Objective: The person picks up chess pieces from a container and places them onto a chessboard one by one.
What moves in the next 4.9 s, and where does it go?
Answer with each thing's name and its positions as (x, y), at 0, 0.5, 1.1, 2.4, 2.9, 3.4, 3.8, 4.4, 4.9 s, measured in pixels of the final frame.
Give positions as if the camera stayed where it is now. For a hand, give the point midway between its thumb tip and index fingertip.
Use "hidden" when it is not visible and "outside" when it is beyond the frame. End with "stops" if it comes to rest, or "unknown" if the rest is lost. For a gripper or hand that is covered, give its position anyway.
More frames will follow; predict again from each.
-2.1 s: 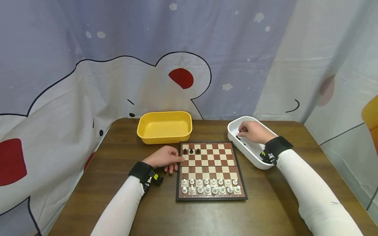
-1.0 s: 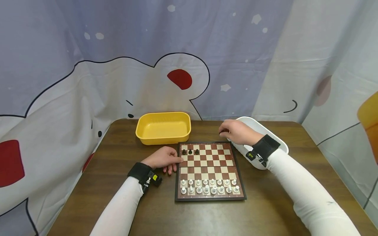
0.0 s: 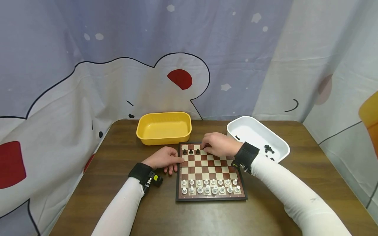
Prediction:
right hand: (201, 148) (200, 151) (200, 152) (209, 141) (226, 129) (235, 131) (236, 136) (237, 141) (235, 142)

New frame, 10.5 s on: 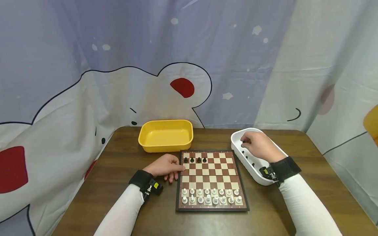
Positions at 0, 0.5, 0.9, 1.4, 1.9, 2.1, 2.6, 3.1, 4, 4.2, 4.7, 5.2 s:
black chess piece: hidden hidden hidden (195, 148) (188, 151) (186, 153) stops
right hand: (239, 143) (222, 142) (206, 145) (192, 149) (185, 152) (184, 152) (183, 153) (183, 153) (204, 142) (213, 139) (231, 137) (240, 142)

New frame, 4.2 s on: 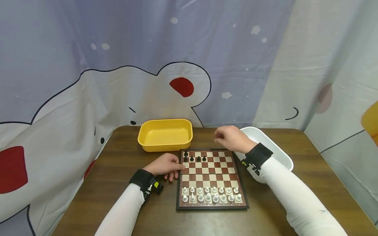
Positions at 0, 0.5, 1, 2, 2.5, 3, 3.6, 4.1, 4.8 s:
right hand: (212, 139) (231, 136) (239, 141) (238, 148) (238, 152) (239, 153) stops

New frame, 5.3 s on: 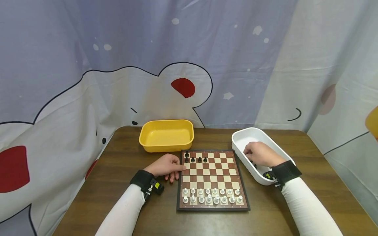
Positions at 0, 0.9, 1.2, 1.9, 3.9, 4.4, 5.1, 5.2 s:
black chess pawn: (248, 153) hidden hidden (219, 150) (211, 159) stops
right hand: (242, 154) (240, 144) (237, 143) (215, 151) (209, 156) (220, 146) (239, 147) (240, 149)

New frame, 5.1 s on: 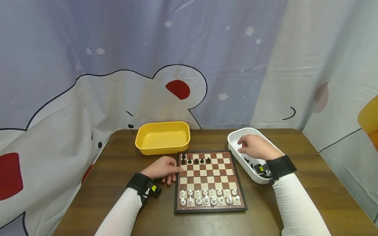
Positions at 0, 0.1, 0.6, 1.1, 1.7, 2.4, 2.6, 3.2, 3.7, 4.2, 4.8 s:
tall black chess piece: (247, 160) (247, 160) hidden hidden hidden (243, 154) (243, 153) (241, 149) (240, 144) (232, 142) (217, 145)
right hand: (235, 147) (236, 149) (239, 154) (238, 156) (239, 156) (239, 154) (238, 153) (237, 149) (235, 144) (229, 143) (213, 146)

